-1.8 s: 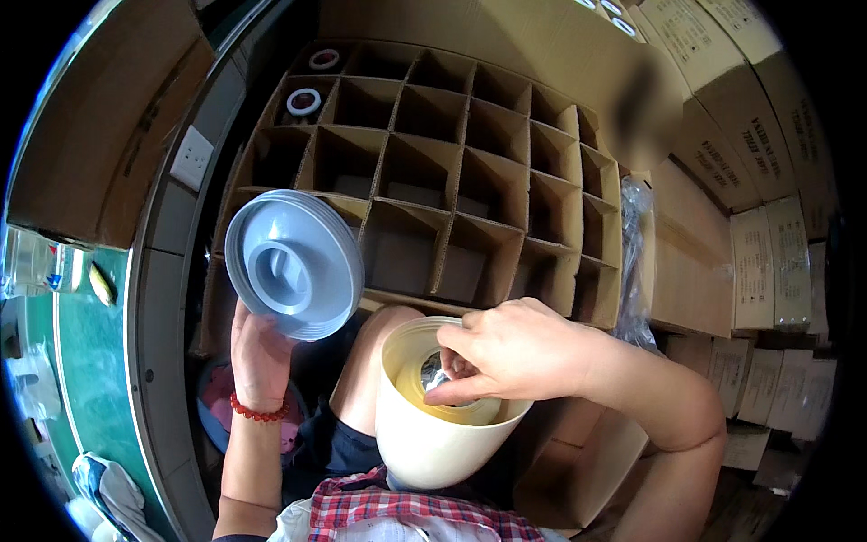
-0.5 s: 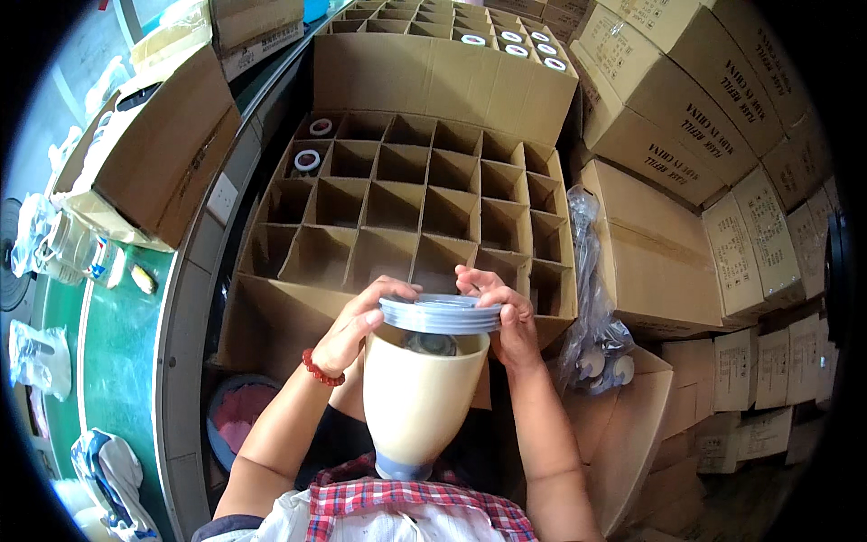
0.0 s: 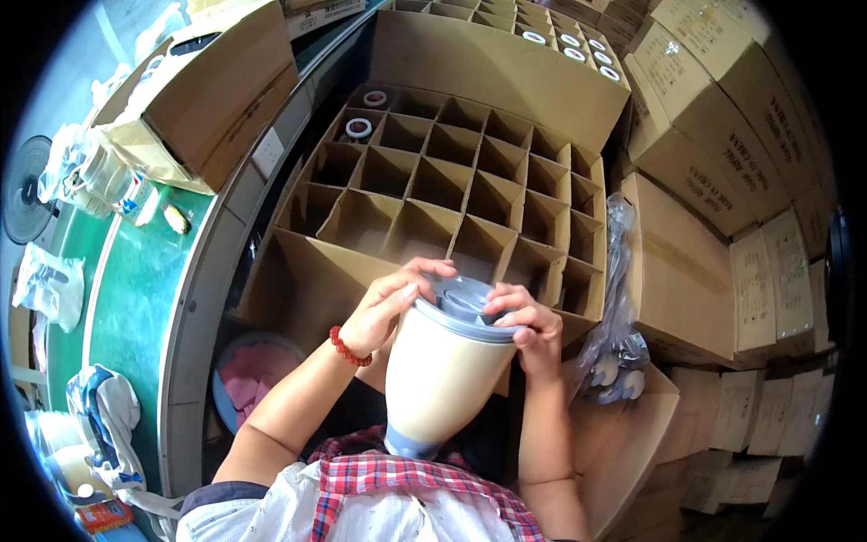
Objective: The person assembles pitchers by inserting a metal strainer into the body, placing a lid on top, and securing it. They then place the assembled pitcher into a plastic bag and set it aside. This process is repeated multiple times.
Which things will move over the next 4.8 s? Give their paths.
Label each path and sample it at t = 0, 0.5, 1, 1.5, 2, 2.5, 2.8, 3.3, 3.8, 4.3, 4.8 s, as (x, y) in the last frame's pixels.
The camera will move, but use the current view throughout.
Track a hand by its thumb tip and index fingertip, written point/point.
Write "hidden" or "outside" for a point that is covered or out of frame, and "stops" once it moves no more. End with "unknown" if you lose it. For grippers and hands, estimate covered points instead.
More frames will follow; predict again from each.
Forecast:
cream pitcher with blue handle: (440, 379) (434, 376) (451, 393) (454, 392) (448, 380) (447, 388) (458, 410) (465, 414) (464, 399) (457, 397) (469, 421)
round blue-gray base cover: (465, 308) (452, 308) (472, 319) (475, 316) (474, 306) (473, 317) (499, 327) (502, 322) (503, 332) (499, 334) (505, 340)
left hand: (414, 291)/(436, 307) (401, 270)/(430, 292) (462, 337)/(465, 334) (446, 335)/(450, 327) (437, 279)/(458, 291) (422, 289)/(438, 314) (491, 356)/(495, 348) (516, 366)/(518, 350) (486, 337)/(489, 335) (459, 334)/(465, 341) (500, 378)/(508, 367)
right hand: (515, 338)/(497, 330) (490, 320)/(475, 324) (506, 283)/(463, 301) (519, 293)/(462, 299) (524, 261)/(484, 258) (524, 302)/(485, 297) (514, 267)/(459, 277) (523, 268)/(468, 278) (536, 274)/(479, 285) (549, 296)/(494, 302) (534, 299)/(480, 288)

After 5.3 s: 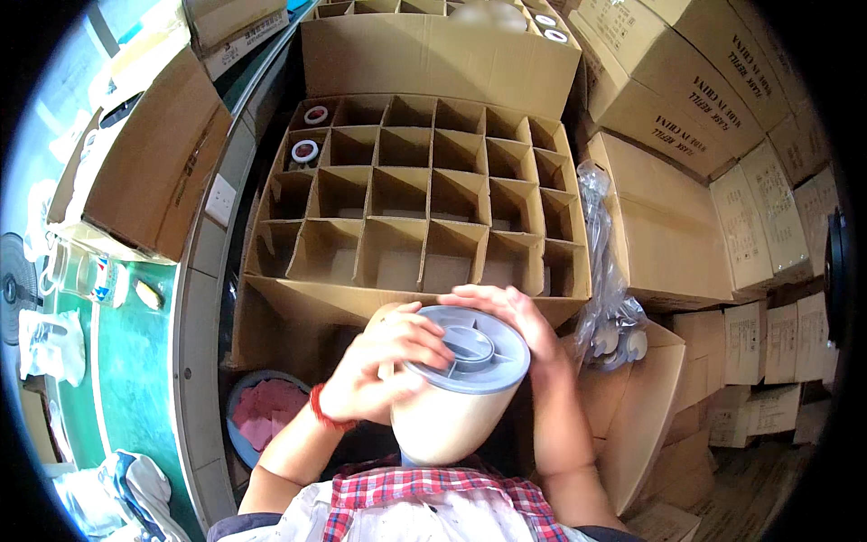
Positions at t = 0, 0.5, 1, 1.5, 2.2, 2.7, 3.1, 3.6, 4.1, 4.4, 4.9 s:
cream pitcher with blue handle: (447, 420) (448, 426) (443, 431) (469, 430) (440, 437) (433, 477) (419, 513) (447, 474) (488, 425) (497, 419) (472, 426)
round blue-gray base cover: (465, 348) (465, 358) (452, 362) (480, 356) (473, 396) (490, 502) outside (517, 483) (551, 398) (565, 379) (575, 382)
left hand: (432, 385)/(443, 366) (398, 361)/(416, 371) (399, 379)/(417, 384) (464, 396)/(470, 388) (408, 352)/(433, 335) (474, 384)/(487, 385) (497, 421)/(495, 429) (453, 389)/(452, 392) (456, 419)/(426, 407) (452, 436)/(432, 408) (331, 430)/(343, 377)
right hand: (514, 287)/(457, 291) (504, 343)/(481, 309) (504, 341)/(476, 299) (515, 289)/(450, 285) (507, 417)/(480, 376) (506, 515)/(512, 486) outside/(499, 541) (525, 499)/(535, 467) (559, 449)/(554, 375) (562, 399)/(552, 350) (588, 399)/(562, 377)

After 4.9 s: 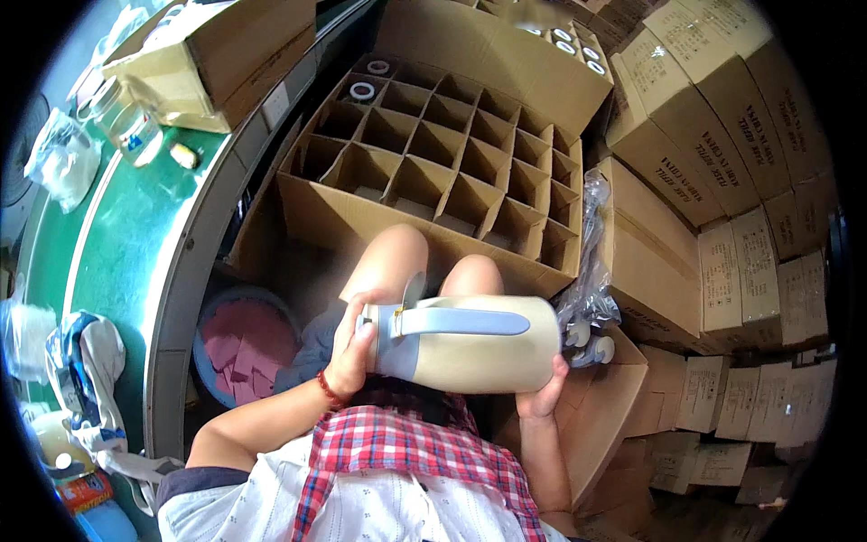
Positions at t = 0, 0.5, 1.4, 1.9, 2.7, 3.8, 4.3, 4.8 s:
cream pitcher with blue handle: (467, 346) (494, 327) (493, 322) (490, 355) (531, 347) (515, 341) (519, 341) (456, 319)
round blue-gray base cover: (558, 339) (601, 338) hidden hidden hidden hidden hidden (547, 355)
cream stopper lid: (366, 337) (376, 320) (397, 286) (401, 372) (397, 371) hidden hidden (405, 369)
left hand: (343, 304)/(361, 268) (371, 257)/(403, 262) (395, 265)/(410, 251) (392, 295)/(387, 283) (415, 395)/(410, 333) (445, 390)/(439, 336) (460, 392)/(457, 346) (349, 236)/(382, 227)
right hand: (568, 355)/(546, 334) (577, 400)/(574, 346) (569, 363)/(571, 332) (566, 375)/(550, 351) (557, 358)/(564, 338) (580, 349)/(564, 328) (575, 350)/(562, 330) (514, 436)/(560, 341)

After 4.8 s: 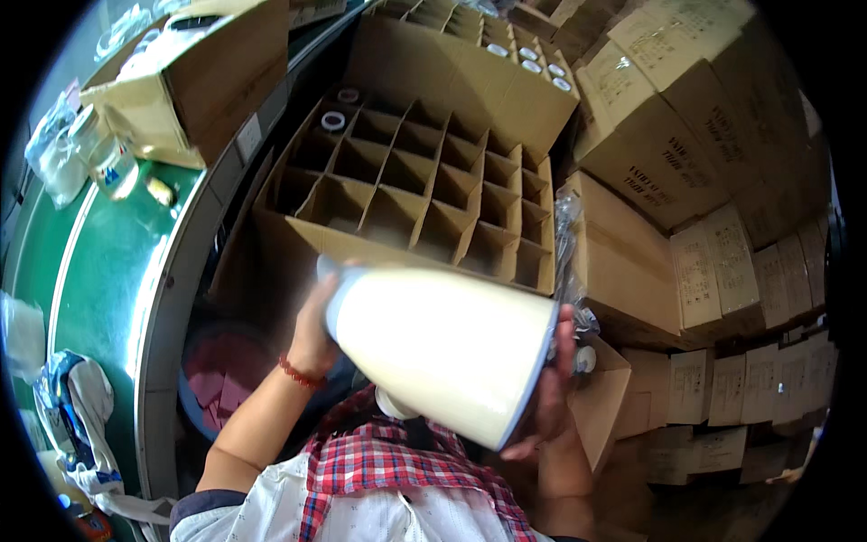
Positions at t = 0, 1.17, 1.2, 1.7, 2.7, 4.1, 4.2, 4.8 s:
cream pitcher with blue handle: (440, 350) (398, 353) (396, 354) (478, 405) (498, 390) (500, 336) (493, 333) (495, 346)
round blue-gray base cover: (532, 377) (476, 389) (474, 384) hidden hidden hidden hidden (631, 370)
cream stopper lid: (396, 402) hidden hidden hidden (400, 394) (361, 320) (366, 339) (339, 318)
left hand: (328, 273)/(359, 261) (327, 273)/(349, 284) (321, 272)/(343, 280) (401, 528)/(480, 484) (390, 418)/(404, 376) (367, 351)/(365, 258) (395, 382)/(365, 262) (343, 264)/(382, 272)
right hand: (508, 455)/(544, 363) (476, 400)/(491, 380) (482, 386)/(493, 371) (510, 350)/(489, 334) (560, 391)/(537, 377) (588, 366)/(576, 335) (586, 339)/(569, 314) (587, 439)/(632, 372)

